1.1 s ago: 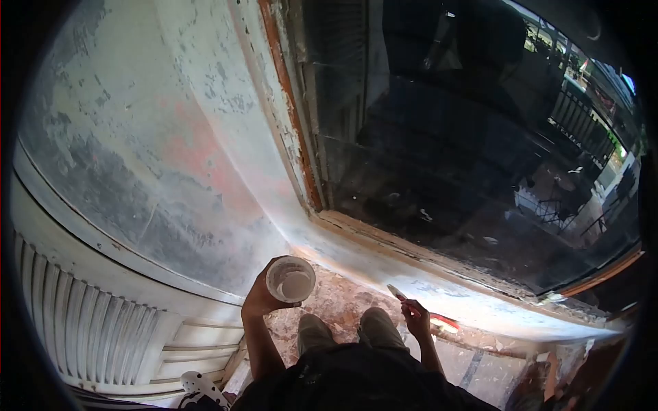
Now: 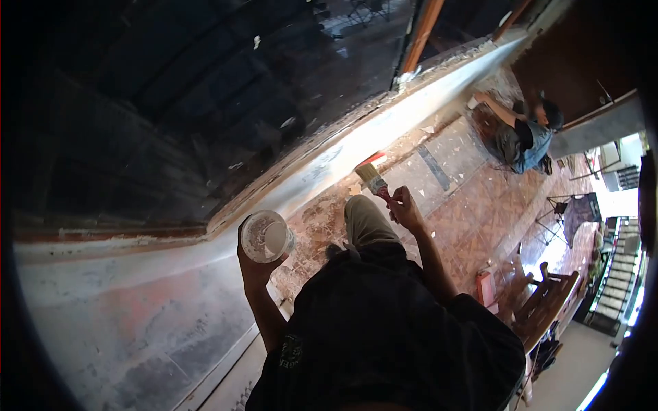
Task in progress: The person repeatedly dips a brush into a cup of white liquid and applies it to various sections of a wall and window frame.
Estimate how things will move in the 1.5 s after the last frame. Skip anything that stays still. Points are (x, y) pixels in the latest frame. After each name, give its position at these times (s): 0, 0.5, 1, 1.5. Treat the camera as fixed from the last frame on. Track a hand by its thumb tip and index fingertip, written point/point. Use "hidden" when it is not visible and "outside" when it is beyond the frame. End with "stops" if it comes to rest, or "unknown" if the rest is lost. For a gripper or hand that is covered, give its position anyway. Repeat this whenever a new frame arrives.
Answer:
white plastic cup: (265, 236) (358, 154) (405, 134) (442, 119)
red-handled paintbrush: (377, 186) (433, 137) (455, 118) (451, 126)
left hand: (291, 254)/(258, 220) (385, 168)/(351, 140) unknown
right hand: (390, 202)/(395, 196) (442, 149)/(443, 141) (458, 122)/(457, 127) (455, 128)/(456, 137)

